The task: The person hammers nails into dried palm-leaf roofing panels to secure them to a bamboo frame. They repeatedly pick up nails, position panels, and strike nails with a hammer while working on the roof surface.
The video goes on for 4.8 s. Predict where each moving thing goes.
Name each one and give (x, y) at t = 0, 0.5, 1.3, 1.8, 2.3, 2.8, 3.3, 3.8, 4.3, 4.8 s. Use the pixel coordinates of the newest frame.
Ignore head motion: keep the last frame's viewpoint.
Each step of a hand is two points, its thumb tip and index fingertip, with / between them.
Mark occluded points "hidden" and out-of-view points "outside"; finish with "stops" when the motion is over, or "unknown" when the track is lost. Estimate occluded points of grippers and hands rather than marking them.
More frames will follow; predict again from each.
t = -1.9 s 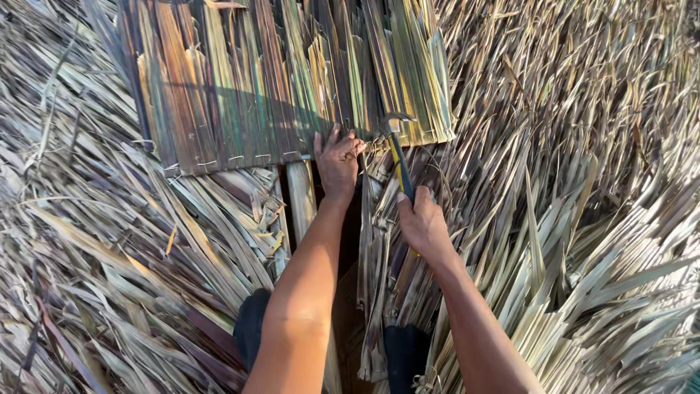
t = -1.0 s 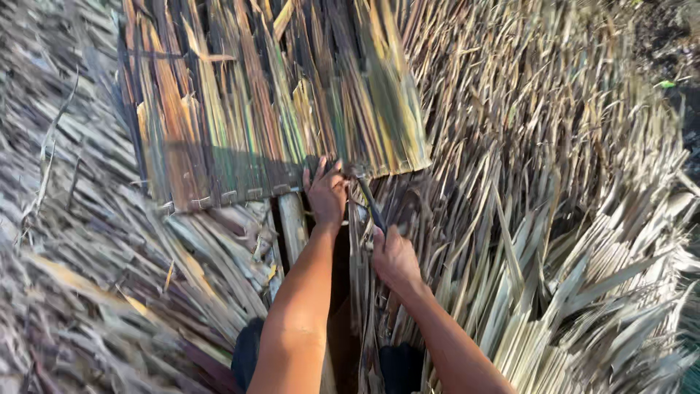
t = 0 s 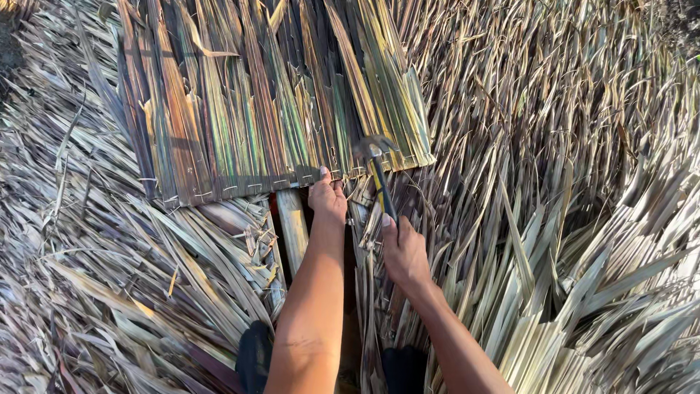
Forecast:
claw hammer with yellow and black handle: (385, 197) (405, 198) (324, 256) outside outside outside outside (372, 191) (379, 178) (372, 182)
left hand: (324, 170)/(321, 176) (319, 174)/(318, 178) (285, 276)/(291, 280) outside outside outside outside/(266, 389) (311, 219)/(310, 212) (334, 151)/(335, 151) (331, 153)/(335, 152)
right hand: (389, 224)/(394, 240) (388, 229)/(389, 234) (344, 286)/(343, 289) outside outside outside outside (379, 214)/(382, 220) (382, 199)/(390, 211) (374, 199)/(384, 210)

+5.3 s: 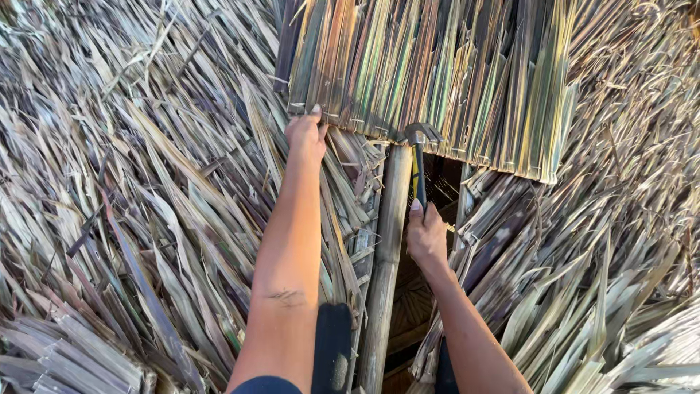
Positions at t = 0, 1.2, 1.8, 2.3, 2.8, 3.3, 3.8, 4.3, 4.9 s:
claw hammer with yellow and black handle: (419, 184) (395, 198) outside outside outside outside outside outside outside
stitched palm-leaf roofing panel: (71, 359) (71, 359) (71, 359) (71, 359) (71, 359) (71, 359) (71, 359) outside outside
left hand: (318, 112)/(310, 112) (260, 137)/(256, 132) outside outside outside outside outside outside outside
right hand: (416, 202)/(418, 218) (394, 212)/(399, 233) outside outside outside outside outside outside outside

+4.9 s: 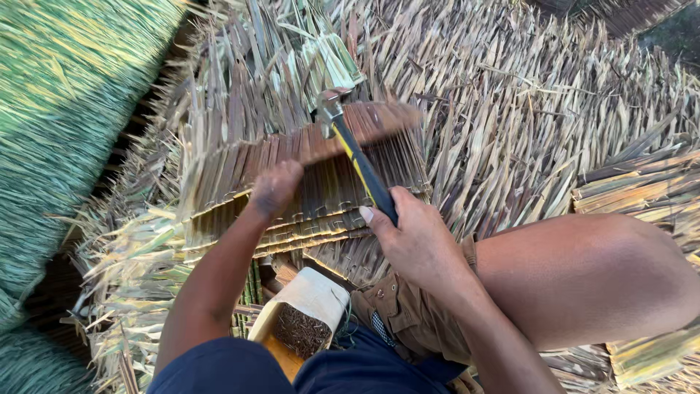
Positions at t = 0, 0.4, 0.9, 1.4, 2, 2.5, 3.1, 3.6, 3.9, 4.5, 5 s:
claw hammer with yellow and black handle: (366, 175) (595, 101) outside (686, 268) (669, 256) (656, 265) (659, 268) (686, 261) (695, 260) (652, 270) (666, 267)
stitched palm-leaf roofing panel: (297, 144) (271, 13) (653, 73) (624, 160) (671, 173) (679, 182) outside outside stops
left hand: (283, 176)/(292, 159) outside outside (564, 182)/(559, 178) (600, 206)/(592, 203) (603, 212)/(595, 211) (665, 235)/(671, 236) (663, 242)/(661, 242) (662, 240)/(659, 243) (623, 226)/(613, 226) (622, 235)/(608, 230)
right hand: (372, 213)/(387, 222) (578, 176)/(565, 176) outside/(691, 153) (655, 258)/(657, 268) (661, 258)/(643, 265) (645, 261)/(631, 274) (647, 267)/(633, 279) (676, 262)/(656, 273) (687, 259)/(665, 272) (640, 269)/(629, 281) (649, 271)/(629, 279)

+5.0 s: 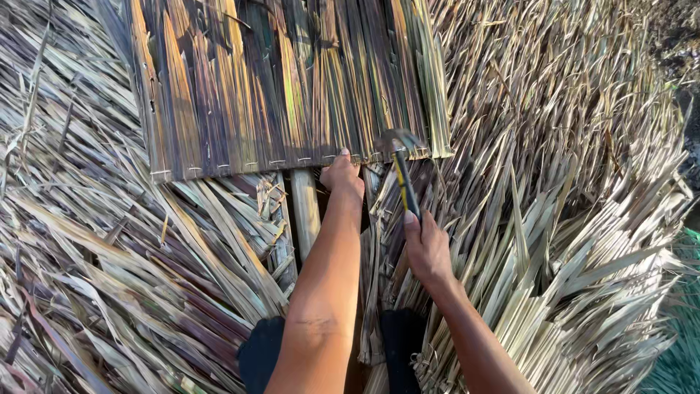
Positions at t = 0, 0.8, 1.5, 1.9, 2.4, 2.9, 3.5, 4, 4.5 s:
claw hammer with yellow and black handle: (407, 192) (413, 189) (389, 200) (300, 260) outside outside outside (419, 252) (349, 221)
left hand: (346, 156)/(337, 162) (343, 158)/(339, 167) (318, 174)/(323, 177) (169, 250)/(169, 246) outside outside outside (220, 234)/(222, 229) (294, 193)/(295, 191)
right hand: (411, 222)/(413, 234) (415, 221)/(418, 222) (389, 211)/(402, 222) (299, 270)/(308, 276) outside outside outside (421, 270)/(416, 269) (359, 244)/(369, 252)

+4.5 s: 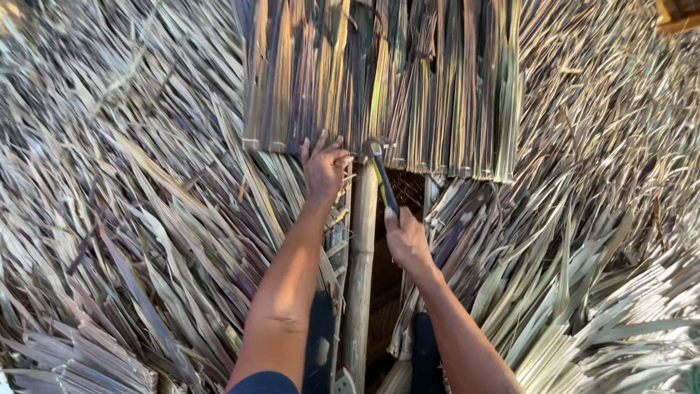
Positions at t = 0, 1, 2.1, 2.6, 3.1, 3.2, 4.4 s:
claw hammer with yellow and black handle: (387, 192) (395, 190) (392, 172) (370, 178) (345, 213) (327, 255) outside
left hand: (347, 159)/(349, 157) (321, 134)/(316, 136) (309, 136)/(299, 142) (305, 144)/(303, 154) (235, 162)/(232, 157) (206, 194)/(198, 185) outside
right hand: (390, 213)/(397, 225) (394, 204)/(395, 225) (386, 208)/(390, 218) (370, 193)/(377, 207) (350, 231)/(349, 243) (332, 282)/(336, 290) outside

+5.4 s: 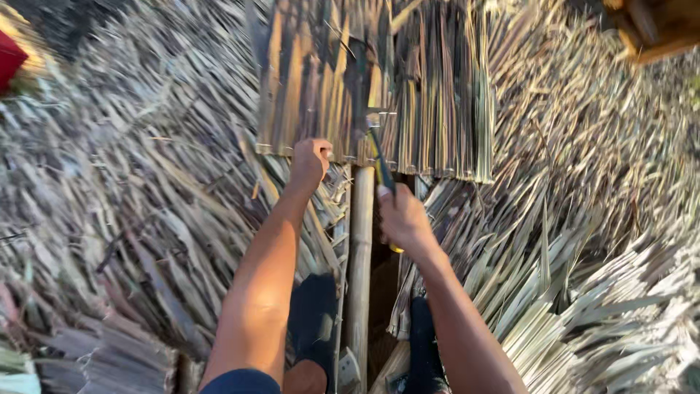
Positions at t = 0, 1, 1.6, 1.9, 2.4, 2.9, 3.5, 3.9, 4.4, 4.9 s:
claw hammer with yellow and black handle: (384, 177) (377, 158) (425, 192) (378, 172) (292, 148) outside outside outside outside outside
stitched palm-leaf roofing panel: (115, 359) (115, 359) (115, 359) (115, 359) (115, 359) (115, 359) (115, 359) (115, 359) (135, 365) outside
left hand: (327, 148)/(329, 144) (337, 143)/(342, 132) (335, 157)/(335, 124) (334, 164)/(333, 135) (124, 157)/(130, 146) outside outside outside outside outside
right hand: (384, 191)/(386, 201) (378, 186)/(381, 197) (387, 190)/(380, 189) (367, 187)/(379, 189) (304, 173)/(304, 191) outside outside outside outside outside

